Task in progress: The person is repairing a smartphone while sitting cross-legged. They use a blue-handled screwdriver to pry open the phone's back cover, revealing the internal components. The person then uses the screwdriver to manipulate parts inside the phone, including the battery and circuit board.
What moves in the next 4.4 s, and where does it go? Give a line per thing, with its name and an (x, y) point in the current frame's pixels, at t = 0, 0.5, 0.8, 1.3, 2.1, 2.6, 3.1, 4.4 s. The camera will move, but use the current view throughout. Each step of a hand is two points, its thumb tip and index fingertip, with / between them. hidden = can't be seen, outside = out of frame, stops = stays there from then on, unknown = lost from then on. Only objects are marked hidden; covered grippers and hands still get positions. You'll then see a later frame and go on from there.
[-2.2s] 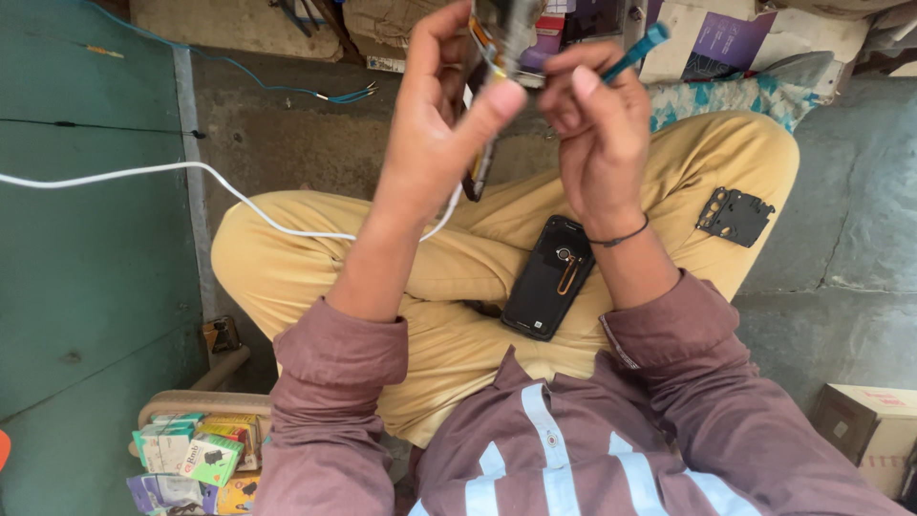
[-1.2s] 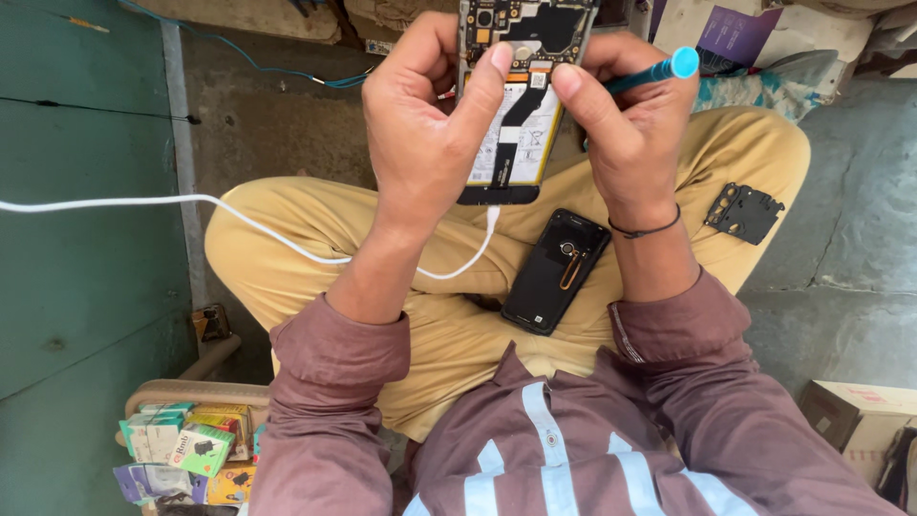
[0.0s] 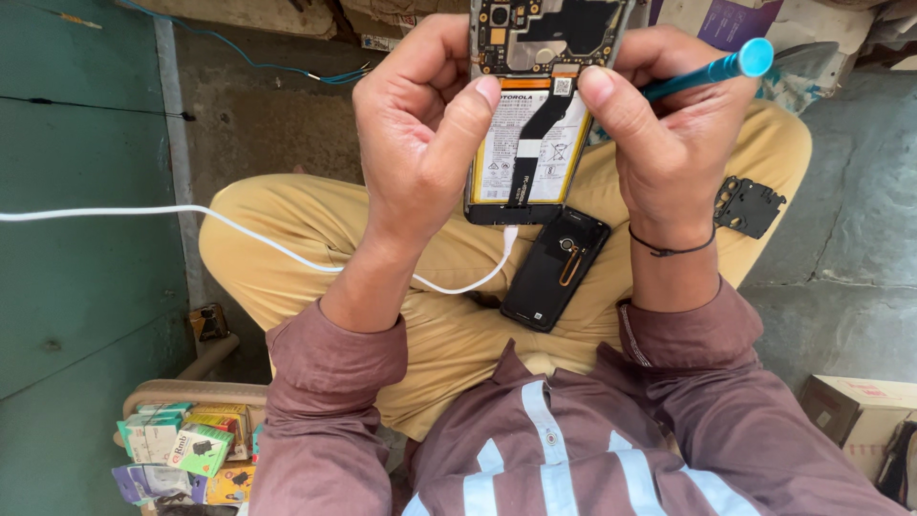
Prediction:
blue-handled screwdriver: (696, 77) (690, 86) (686, 86) (692, 77) (689, 77) (692, 76) (700, 73) (665, 86)
left hand: (489, 80)/(502, 59) (488, 79)/(499, 64) (485, 78)/(495, 68) (446, 81)/(495, 60) (487, 66)/(502, 65) (487, 66)/(502, 63) (490, 68)/(505, 64) (541, 87)/(513, 59)
right hand: (591, 78)/(604, 74) (585, 84)/(598, 75) (582, 84)/(595, 77) (592, 82)/(606, 84) (587, 83)/(603, 80) (589, 82)/(604, 82) (593, 78)/(607, 76) (573, 94)/(584, 84)

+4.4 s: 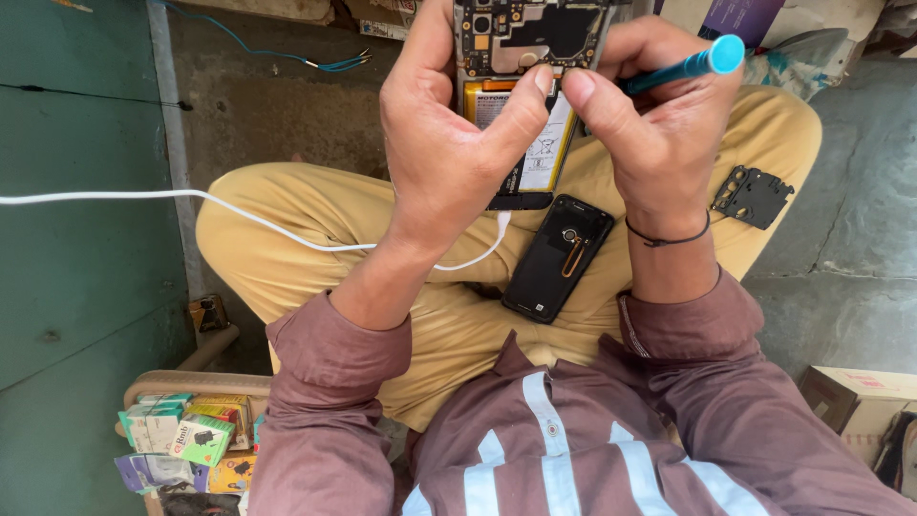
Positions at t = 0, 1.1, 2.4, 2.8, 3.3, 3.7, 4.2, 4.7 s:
opened smartphone with white charging cable: (524, 83) (558, 82) (534, 60) (533, 53) (551, 51) (531, 47) (530, 45) (494, 54)
blue-handled screwdriver: (673, 72) (721, 37) (669, 54) (677, 64) (673, 42) (655, 53) (651, 54) (612, 72)
left hand: (545, 73)/(515, 43) (543, 115)/(520, 97) (510, 58)/(512, 63) (512, 58)/(512, 43) (530, 108)/(510, 79) (514, 94)/(504, 53) (511, 90)/(504, 48) (470, 42)/(460, 23)
right hand: (577, 81)/(589, 70) (637, 45)/(642, 69) (569, 79)/(590, 70) (554, 80)/(585, 70) (574, 57)/(593, 54) (551, 98)/(570, 83) (552, 89)/(563, 73) (521, 119)/(545, 109)

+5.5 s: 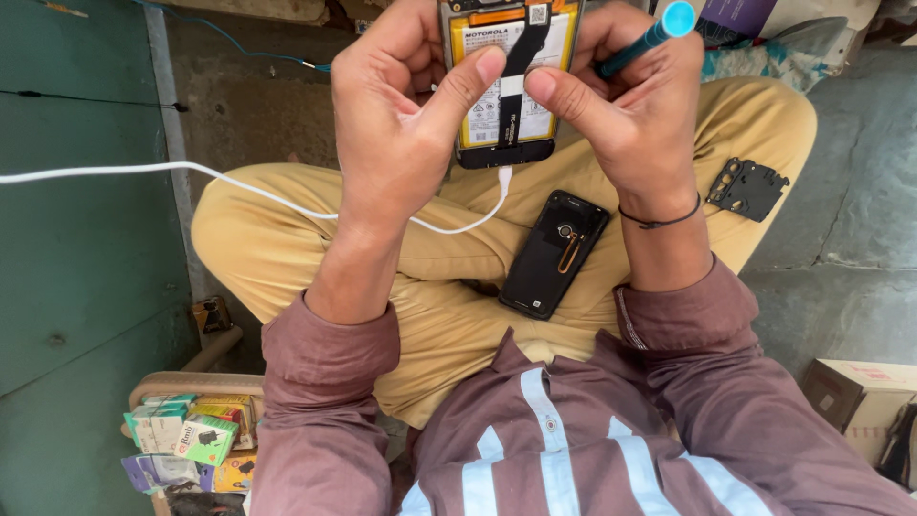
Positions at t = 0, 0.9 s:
opened smartphone with white charging cable: (512, 50) (466, 67)
blue-handled screwdriver: (640, 46) (578, 76)
left hand: (496, 55)/(482, 49) (416, 5)/(407, 19)
right hand: (533, 77)/(557, 63) (492, 106)/(516, 99)

